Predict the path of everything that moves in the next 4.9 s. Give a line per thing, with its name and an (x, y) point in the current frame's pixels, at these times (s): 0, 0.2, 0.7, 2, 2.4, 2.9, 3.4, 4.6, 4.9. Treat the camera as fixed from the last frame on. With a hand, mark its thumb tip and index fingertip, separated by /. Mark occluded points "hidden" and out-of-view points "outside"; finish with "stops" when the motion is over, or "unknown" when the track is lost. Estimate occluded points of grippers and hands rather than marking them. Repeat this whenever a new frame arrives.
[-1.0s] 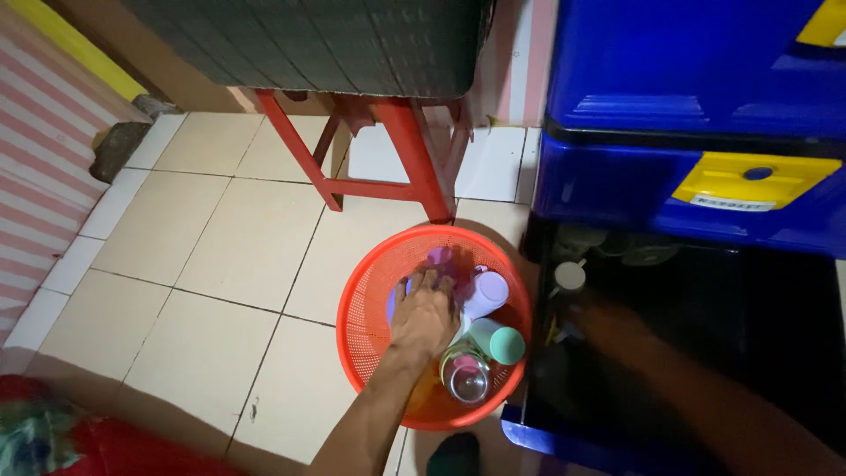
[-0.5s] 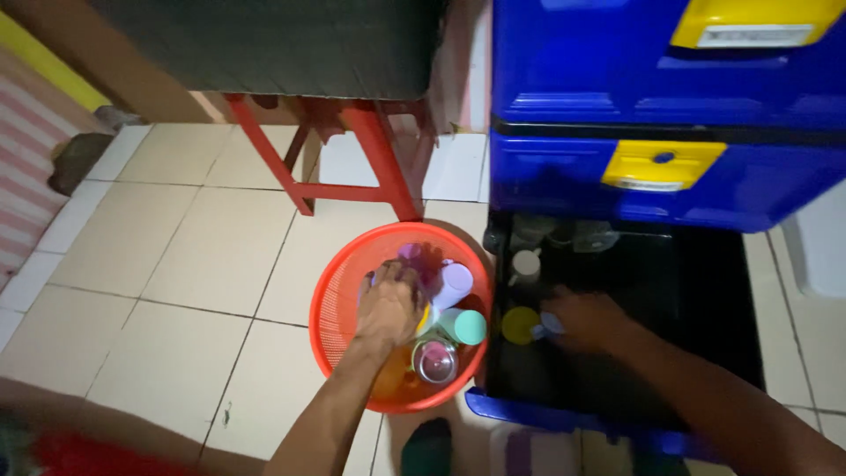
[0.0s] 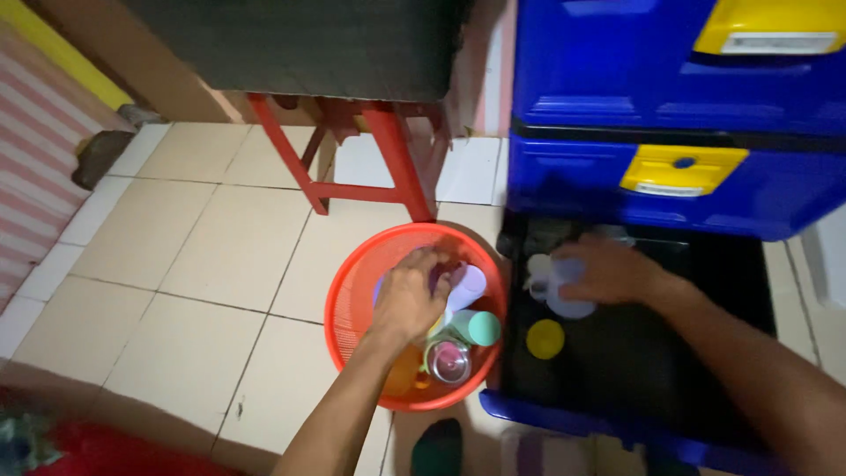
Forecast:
light blue plastic cup: (568, 287) (499, 257) (352, 213) (395, 254) (395, 256) (383, 265) stops
left hand: (446, 281)/(440, 255) (449, 278)/(433, 213) (370, 224)/(341, 191) (381, 263)/(385, 242) (379, 269)/(380, 265) (379, 283)/(376, 274) (367, 249)/(367, 237) (505, 317)/(514, 303) (518, 310)/(526, 301)
right hand: (566, 299)/(557, 263) (502, 275)/(491, 227) (392, 218)/(388, 192) (424, 250)/(416, 248) (415, 247)/(413, 245) (437, 264)/(414, 245) (472, 249)/(455, 235) (567, 288)/(542, 262) (536, 269)/(529, 259)

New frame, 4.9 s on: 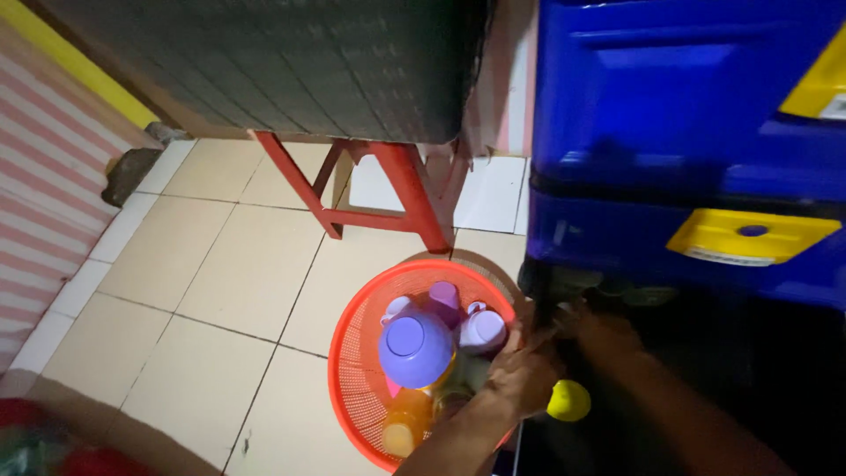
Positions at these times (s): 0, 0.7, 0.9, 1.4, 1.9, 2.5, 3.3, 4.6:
small white plastic cup: (564, 316) (563, 334) (444, 353) (306, 346) (343, 352) (368, 342) (375, 335) (345, 363)
left hand: (545, 384)/(555, 370) (506, 382)/(508, 327) (461, 383)/(438, 306) (332, 353)/(296, 330) (358, 368)/(336, 336) (367, 356)/(357, 330) (363, 358)/(356, 334) (413, 323)/(416, 303)
right hand: (568, 327)/(559, 313) (564, 356)/(552, 296) (462, 374)/(443, 301) (384, 376)/(358, 346) (407, 377)/(382, 352) (408, 381)/(382, 353) (412, 378)/(382, 349) (535, 355)/(523, 330)

